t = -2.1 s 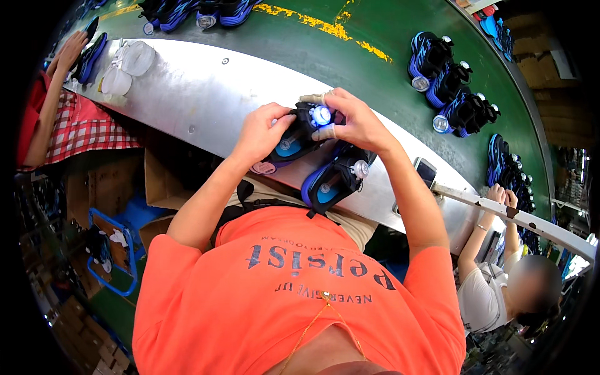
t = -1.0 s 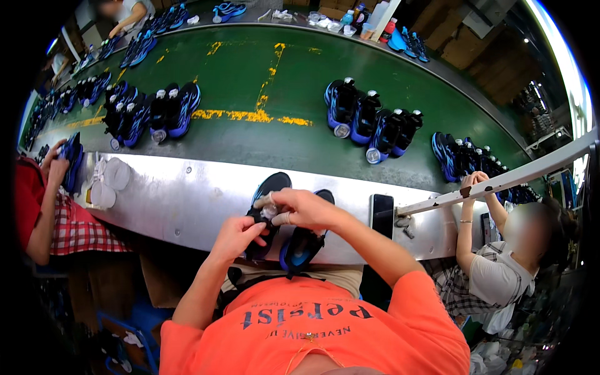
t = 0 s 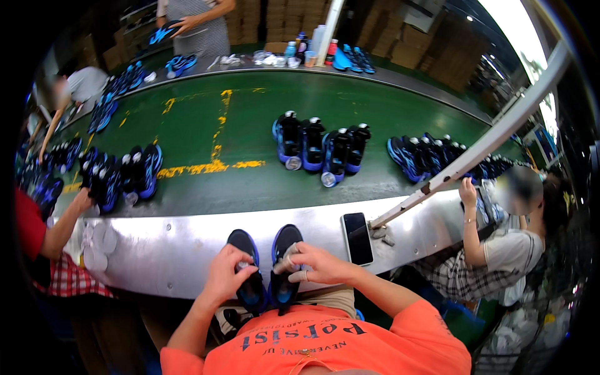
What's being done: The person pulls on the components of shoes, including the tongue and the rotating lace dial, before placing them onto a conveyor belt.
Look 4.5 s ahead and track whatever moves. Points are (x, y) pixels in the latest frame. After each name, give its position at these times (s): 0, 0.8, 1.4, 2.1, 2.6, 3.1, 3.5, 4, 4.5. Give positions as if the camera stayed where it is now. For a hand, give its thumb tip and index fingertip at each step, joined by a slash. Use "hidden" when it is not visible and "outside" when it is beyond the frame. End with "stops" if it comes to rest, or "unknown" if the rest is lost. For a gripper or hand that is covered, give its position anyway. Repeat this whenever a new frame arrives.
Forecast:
black and blue dial sneaker: (246, 269) (235, 257) (235, 257) (235, 257) (235, 257) (235, 257) (235, 257) (235, 257) (240, 270)
left hand: (254, 270)/(249, 263) (279, 276)/(286, 280) (275, 273)/(285, 275) (277, 268)/(285, 273) (281, 268)/(288, 270) (280, 266)/(287, 269) (280, 266)/(288, 268) (263, 275)/(267, 273) (240, 270)/(242, 256)
right hand: (288, 277)/(276, 265) (290, 269)/(282, 255) (281, 268)/(274, 254) (285, 262)/(275, 249) (285, 260)/(274, 248) (277, 262)/(276, 252) (282, 262)/(279, 248) (279, 253)/(274, 239) (225, 246)/(216, 237)

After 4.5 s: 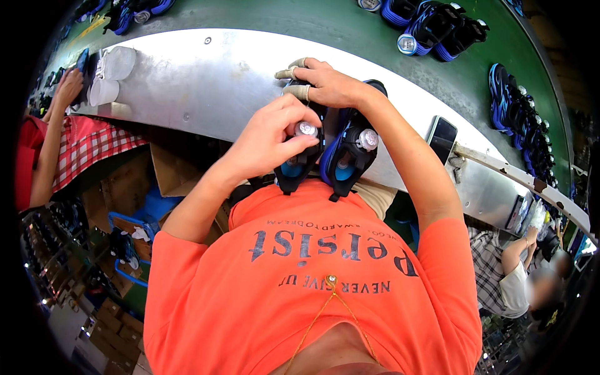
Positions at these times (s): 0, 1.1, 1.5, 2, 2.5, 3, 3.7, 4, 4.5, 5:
black and blue dial sneaker: (300, 136) (298, 141) (297, 142) (292, 134) (291, 132) (294, 137) (300, 139) (307, 136) (261, 16) outside
black and blue dial sneaker: (353, 142) (353, 142) (353, 142) (353, 142) (353, 142) (353, 142) (353, 142) (353, 142) (307, 36) outside
black and blue dial sneaker: (399, 9) (399, 9) (399, 9) (399, 9) (399, 9) (399, 9) (399, 9) (399, 9) (399, 9) outside
black and blue dial sneaker: (484, 85) (484, 85) (484, 85) (484, 85) (484, 85) (484, 85) (484, 85) (484, 85) (484, 85) outside
black and blue dial sneaker: (460, 38) (460, 38) (460, 38) (460, 38) (460, 38) (460, 38) (460, 38) (460, 38) (458, 25) (469, 39)
left hand: (304, 141)/(316, 122) (303, 154)/(317, 129) (302, 159)/(305, 134) (265, 155)/(277, 161) (280, 154)/(297, 160) (283, 159)/(302, 162) (290, 160)/(307, 162) (315, 206)/(323, 192) (283, 46)/(280, 47) outside
right hand: (290, 92)/(280, 74) (292, 97)/(280, 82) (290, 98)/(279, 84) (308, 135)/(290, 114) (296, 153)/(287, 128) (300, 167)/(294, 141) (307, 158)/(302, 136) (315, 139)/(313, 117) (422, 39)/(430, 28) (350, 6)/outside

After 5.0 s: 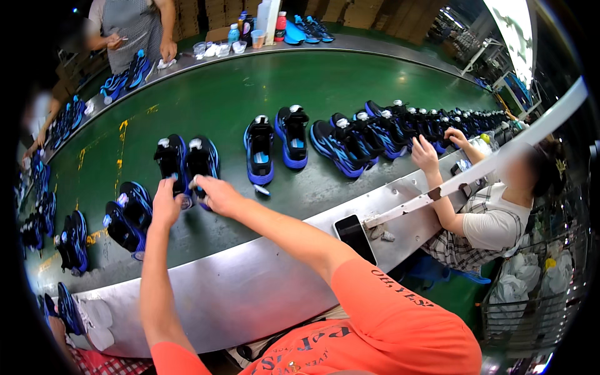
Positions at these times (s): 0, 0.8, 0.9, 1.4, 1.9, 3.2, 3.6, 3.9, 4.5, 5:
black and blue dial sneaker: (172, 165) (224, 263) (224, 263) (224, 263) (224, 263) (215, 257) (238, 296) (243, 290) (254, 289) (259, 285)
black and blue dial sneaker: (202, 167) (270, 289) (270, 290) (287, 290) (286, 297) (303, 301) stops
left hand: (179, 190)/(174, 183) (253, 301)/(245, 286) (253, 301)/(247, 288) (255, 291)/(257, 286) (275, 305)/(278, 308) (208, 275)/(198, 262) (220, 295)/(220, 286) (221, 286)/(223, 281) (246, 294)/(248, 299) (257, 294)/(262, 296)
right hand: (204, 202)/(196, 190) (275, 273)/(246, 272) (284, 289)/(251, 286) (291, 302)/(273, 294) (285, 300)/(271, 292) (230, 236)/(206, 233) (256, 287)/(222, 272) (252, 296)/(224, 282) (255, 293)/(232, 286) (254, 290)/(248, 279)

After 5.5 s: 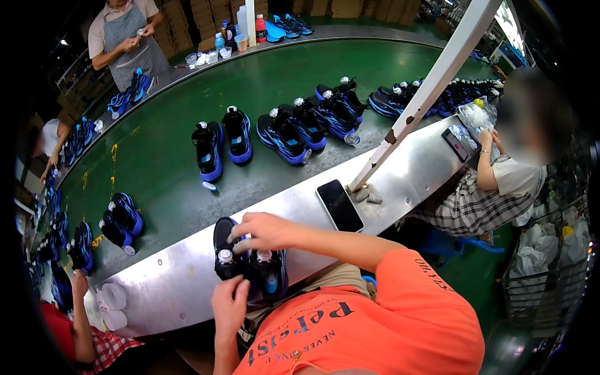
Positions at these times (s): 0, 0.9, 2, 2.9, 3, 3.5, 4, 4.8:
black and blue dial sneaker: (230, 253) (227, 262) (227, 262) (240, 270) (241, 270) (228, 267) stops
left hand: (243, 283)/(239, 280) (259, 285)/(263, 282) (277, 273)/(286, 271) (238, 266)/(234, 252) (238, 266)/(234, 252) (228, 279)/(249, 292) (233, 281)/(255, 280) (236, 280)/(256, 277)
right hand: (243, 258)/(235, 249) (266, 267)/(260, 257) (275, 262)/(260, 254) (224, 246)/(209, 239) (224, 247)/(209, 240) (236, 258)/(222, 255) (238, 270)/(227, 264) (242, 271)/(229, 265)

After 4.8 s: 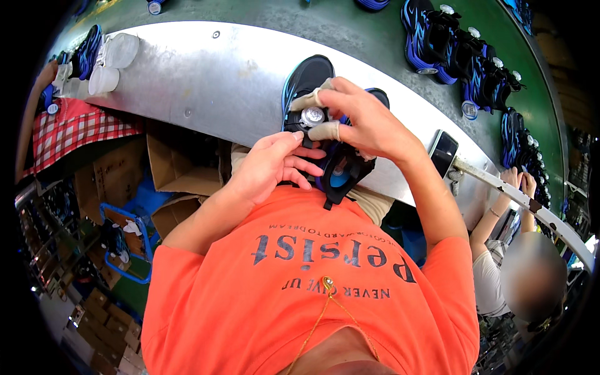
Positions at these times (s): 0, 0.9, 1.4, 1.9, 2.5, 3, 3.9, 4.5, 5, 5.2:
black and blue dial sneaker: (307, 112) (308, 111) (313, 117) (317, 118) (324, 122) (325, 86) outside stops
black and blue dial sneaker: (352, 154) (352, 154) (352, 154) (352, 154) (352, 154) (360, 128) (438, 41) stops
black and blue dial sneaker: outside outside outside outside outside outside outside (307, 86) (316, 105) (322, 101)
black and blue dial sneaker: (451, 9) (451, 9) (451, 9) (451, 9) (451, 9) (451, 9) outside (401, 115) (411, 168) (411, 178)
left hand: (295, 130)/(316, 142) (297, 130)/(313, 138) (302, 130)/(318, 139) (305, 134)/(320, 141) (312, 167)/(316, 154) (323, 130)/(342, 99) outside (309, 132)/(312, 114) (347, 127)/(346, 115) (355, 126)/(350, 124)
right hand: (316, 131)/(306, 109) (318, 130)/(300, 112) (325, 133)/(311, 105) (329, 135)/(314, 108) (383, 154)/(379, 128) (417, 103)/(424, 81) (464, 86)/(469, 80) (435, 124)/(432, 108) (392, 137)/(393, 91) (383, 153)/(381, 115)

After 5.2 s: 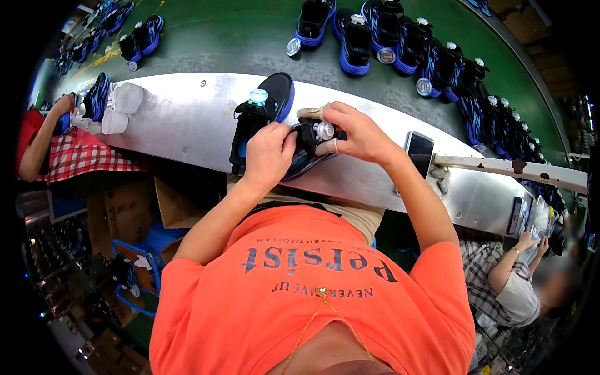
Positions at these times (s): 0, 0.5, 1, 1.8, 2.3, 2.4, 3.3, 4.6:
black and blue dial sneaker: (260, 120) (260, 120) (260, 120) (267, 119) (282, 134) (290, 137) (302, 142) (321, 146)
black and blue dial sneaker: (311, 145) (321, 153) (335, 159) (359, 172) (359, 172) (359, 172) (359, 172) (397, 185)
left hand: (293, 135)/(289, 133) (290, 125)/(287, 131) (302, 150)/(305, 157) (244, 121)/(242, 112) (259, 129)/(260, 125) (263, 126)/(264, 123) (285, 146)/(289, 156) (317, 146)/(323, 128)
right hand: (322, 151)/(311, 117) (322, 157)/(313, 137) (316, 150)/(315, 131) (311, 79)/(295, 65) (297, 142)/(273, 109) (300, 155)/(278, 127) (299, 146)/(294, 132) (356, 176)/(356, 157)

